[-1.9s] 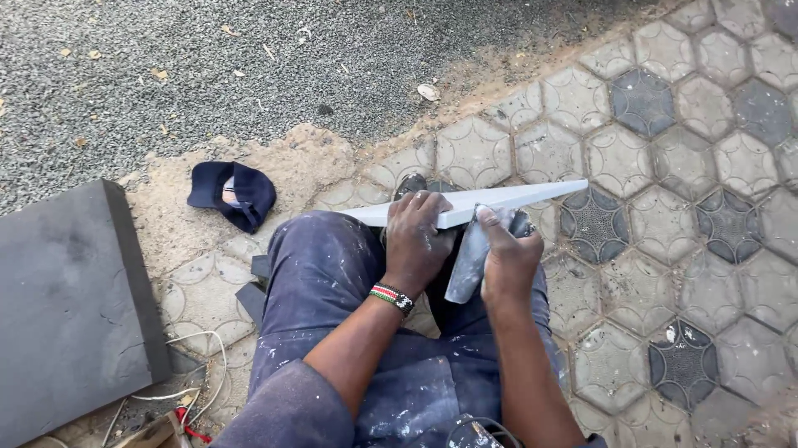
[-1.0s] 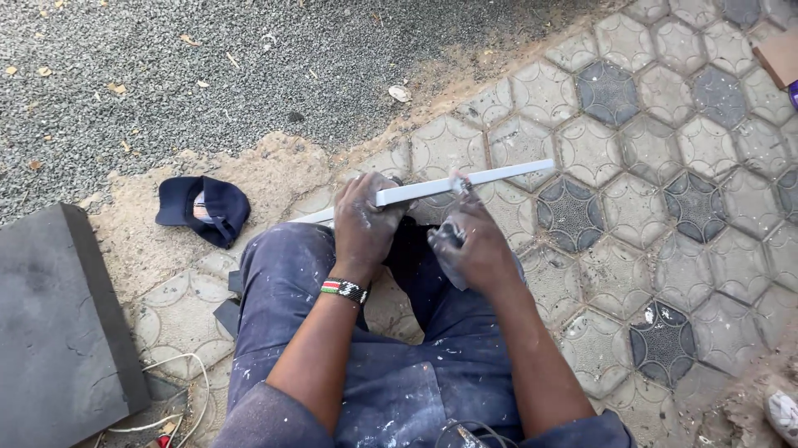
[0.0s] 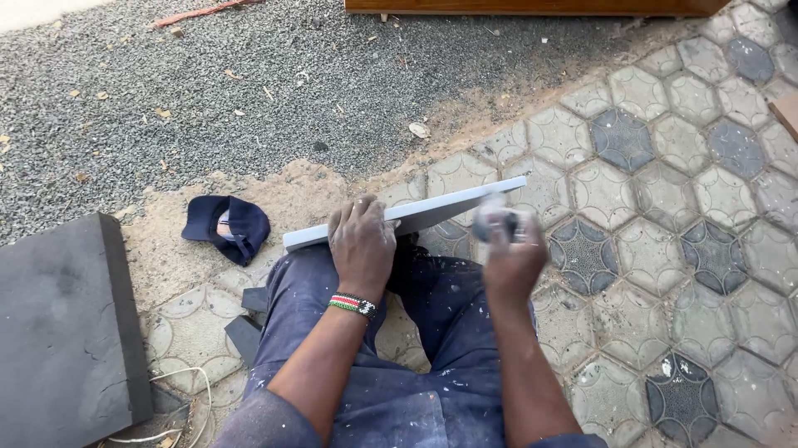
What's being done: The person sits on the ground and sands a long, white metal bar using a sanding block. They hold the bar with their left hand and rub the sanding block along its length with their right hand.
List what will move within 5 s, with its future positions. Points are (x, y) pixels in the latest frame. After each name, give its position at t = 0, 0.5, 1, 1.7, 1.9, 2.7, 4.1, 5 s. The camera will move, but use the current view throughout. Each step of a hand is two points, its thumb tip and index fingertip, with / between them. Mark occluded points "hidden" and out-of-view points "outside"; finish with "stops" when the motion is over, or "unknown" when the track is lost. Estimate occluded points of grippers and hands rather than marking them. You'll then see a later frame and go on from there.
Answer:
white painted panel (bar-like edge): (409, 214) (411, 221) (416, 222) (419, 224) (420, 224) stops
gray sandpaper sheet: (496, 224) (475, 215) (510, 229) (439, 235) (501, 225) (495, 219) (539, 231) (480, 217)
left hand: (395, 222)/(384, 209) (392, 227)/(390, 220) (400, 229)/(400, 227) (391, 228)/(394, 226) (398, 229)/(401, 228) (403, 235)/(395, 231) (400, 231)/(394, 224) (409, 233)/(406, 224)
right hand: (493, 218)/(521, 213) (458, 244)/(446, 206) (493, 245)/(484, 219) (424, 272)/(408, 245) (484, 238)/(481, 222) (488, 247)/(484, 232) (570, 222)/(572, 218) (463, 244)/(463, 217)

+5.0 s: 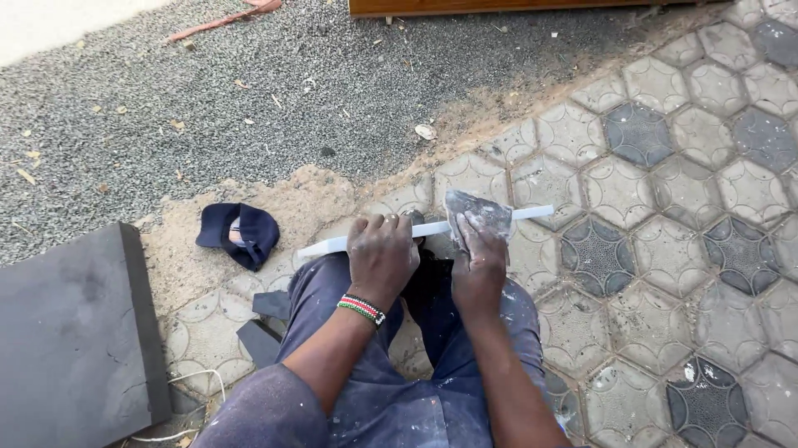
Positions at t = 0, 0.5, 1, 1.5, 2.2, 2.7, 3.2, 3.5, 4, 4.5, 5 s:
white painted panel (bar-like edge): (424, 230) (420, 232) (424, 236) (422, 233) (425, 229) (422, 231) (424, 228) (426, 231) (422, 247) (417, 243) (417, 240)
gray sandpaper sheet: (479, 223) (450, 227) (485, 236) (512, 226) (445, 234) (489, 228) (516, 217) (450, 236) (458, 251) (486, 241) (500, 240)
left hand: (407, 239)/(404, 230) (402, 237)/(404, 231) (416, 240)/(414, 235) (405, 239)/(406, 233) (403, 241)/(403, 237) (398, 241)/(397, 238) (394, 239)/(391, 237) (399, 238)/(397, 233) (411, 252)/(414, 248) (397, 246)/(398, 246) (399, 246)/(401, 240)
right hand: (462, 250)/(462, 222) (441, 269)/(430, 246) (468, 266)/(463, 259) (491, 256)/(488, 243) (438, 276)/(429, 257) (474, 261)/(474, 264) (507, 241)/(506, 242) (441, 273)/(427, 251) (432, 274)/(428, 255) (490, 266)/(480, 249) (491, 267)/(486, 248)

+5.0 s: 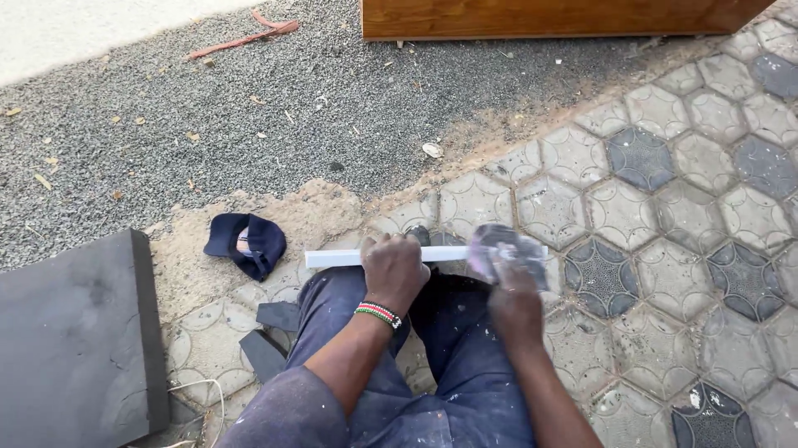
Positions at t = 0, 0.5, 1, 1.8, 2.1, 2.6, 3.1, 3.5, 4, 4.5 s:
white painted panel (bar-like edge): (426, 254) (428, 251) (428, 247) (415, 255) (415, 251) (404, 251) (400, 249) stops
gray sandpaper sheet: (507, 256) (495, 256) (536, 248) (471, 258) (574, 248) (486, 267) (505, 263) (488, 239) (499, 245) (524, 243)
left hand: (409, 259)/(411, 254) (441, 255)/(442, 249) (429, 253)/(434, 250) (422, 256)/(420, 257) (424, 254)/(416, 253) (424, 253)/(427, 244) (434, 253)/(424, 243) (430, 248)/(427, 242) (433, 254)/(432, 247) (430, 253)/(429, 249)
right hand: (498, 283)/(494, 265) (475, 279)/(468, 272) (517, 262)/(519, 259) (453, 283)/(445, 249) (588, 243)/(588, 244) (497, 249)/(498, 244) (516, 248)/(524, 242) (475, 259)/(473, 241) (492, 271)/(490, 261) (519, 262)/(520, 251)

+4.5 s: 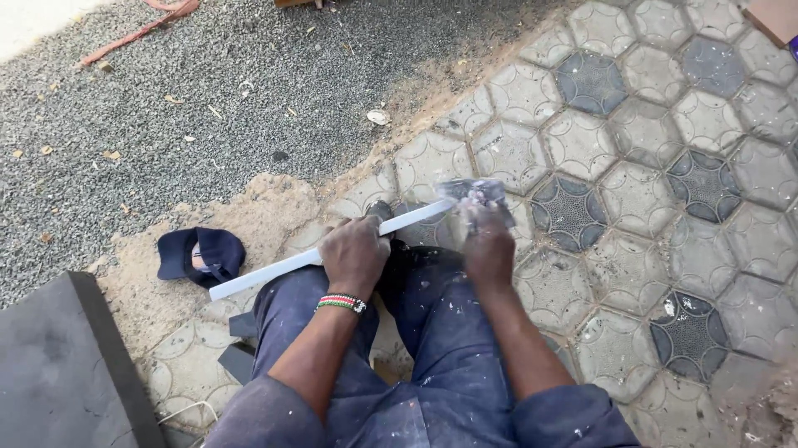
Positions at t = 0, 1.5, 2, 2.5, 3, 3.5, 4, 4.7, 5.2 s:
gray sandpaper sheet: (475, 205) (432, 247) (449, 245) (458, 236) (459, 237) (445, 252) (464, 243) (447, 247) (432, 254)
left hand: (378, 238)/(376, 233) (374, 238)/(371, 234) (375, 243)/(373, 239) (368, 239)/(370, 235) (374, 240)/(370, 234) (392, 240)/(368, 240) (392, 235)/(366, 238) (388, 234)/(383, 226) (389, 238)/(391, 228)
right hand: (473, 226)/(472, 214) (429, 216)/(438, 222) (449, 213)/(458, 218) (459, 202)/(470, 212) (462, 206)/(469, 215) (434, 217)/(446, 221) (473, 211)/(483, 222) (444, 215)/(455, 222) (434, 220)/(443, 229)

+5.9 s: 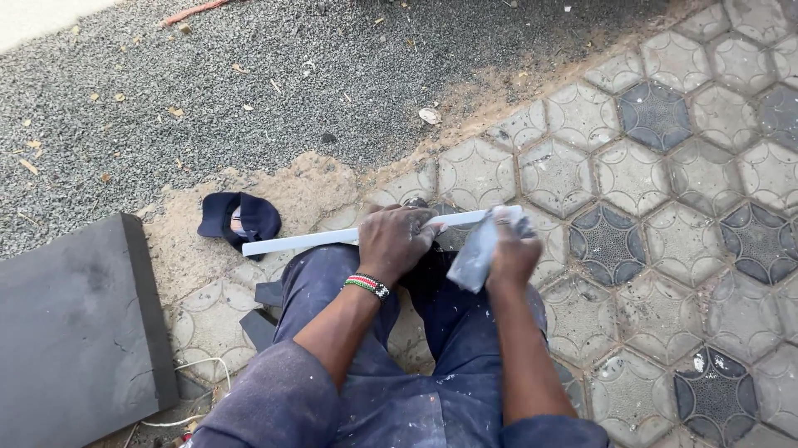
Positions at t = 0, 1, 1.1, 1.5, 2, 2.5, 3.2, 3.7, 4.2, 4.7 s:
gray sandpaper sheet: (481, 250) (505, 244) (525, 243) (495, 217) (528, 207) (471, 221) (522, 222) (463, 224) (521, 217) (557, 238)
left hand: (435, 227)/(434, 216) (438, 227)/(436, 220) (435, 225)/(435, 217) (438, 224)/(432, 216) (434, 231)/(433, 221) (427, 229)/(431, 224) (431, 231)/(435, 222) (425, 229)/(421, 224) (438, 218)/(431, 212) (426, 212)/(423, 206)
right hand: (495, 215)/(501, 227) (521, 211)/(530, 223) (548, 212)/(564, 234) (464, 234)/(477, 222) (509, 231)/(510, 209) (458, 254)/(457, 239) (502, 240)/(509, 221) (450, 257)/(451, 245) (489, 232)/(498, 224) (552, 234)/(565, 231)

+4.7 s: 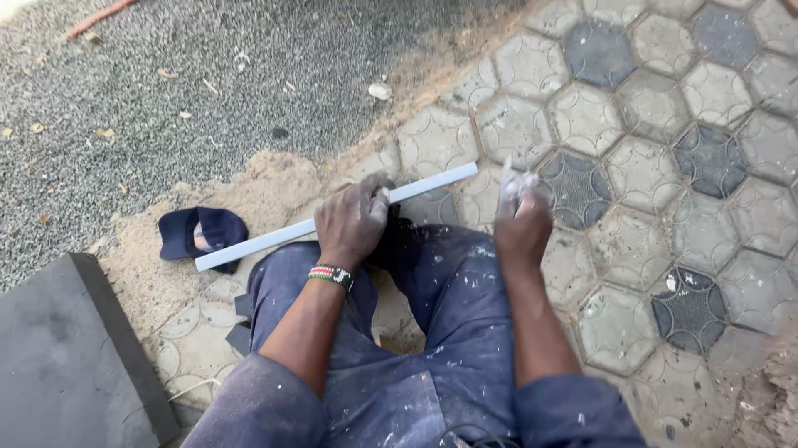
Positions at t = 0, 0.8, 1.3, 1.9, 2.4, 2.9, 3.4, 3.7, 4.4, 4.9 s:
white painted panel (bar-like edge): (338, 215) (335, 215) (332, 214) (353, 207) (354, 203) (358, 202) (366, 207) (369, 212) (373, 215) (374, 206)
gray sandpaper sheet: (519, 193) (429, 231) (437, 228) (409, 231) (379, 226) (378, 227) (353, 268) (500, 209) (425, 211) (413, 207)
left hand: (384, 191)/(381, 186) (391, 200)/(385, 185) (373, 207)/(370, 197) (348, 203)/(336, 187) (336, 205)/(320, 194) (339, 206)/(324, 193) (336, 200)/(334, 187) (379, 212)/(361, 185) (402, 214)/(392, 202) (388, 202)/(382, 193)
right hand: (512, 190)/(525, 185) (424, 205)/(434, 202) (447, 200)/(443, 187) (425, 178)/(417, 163) (398, 166)/(403, 169) (398, 167)/(401, 172) (370, 219)/(363, 206) (523, 196)/(524, 195) (419, 238)/(421, 236) (402, 231)/(402, 218)

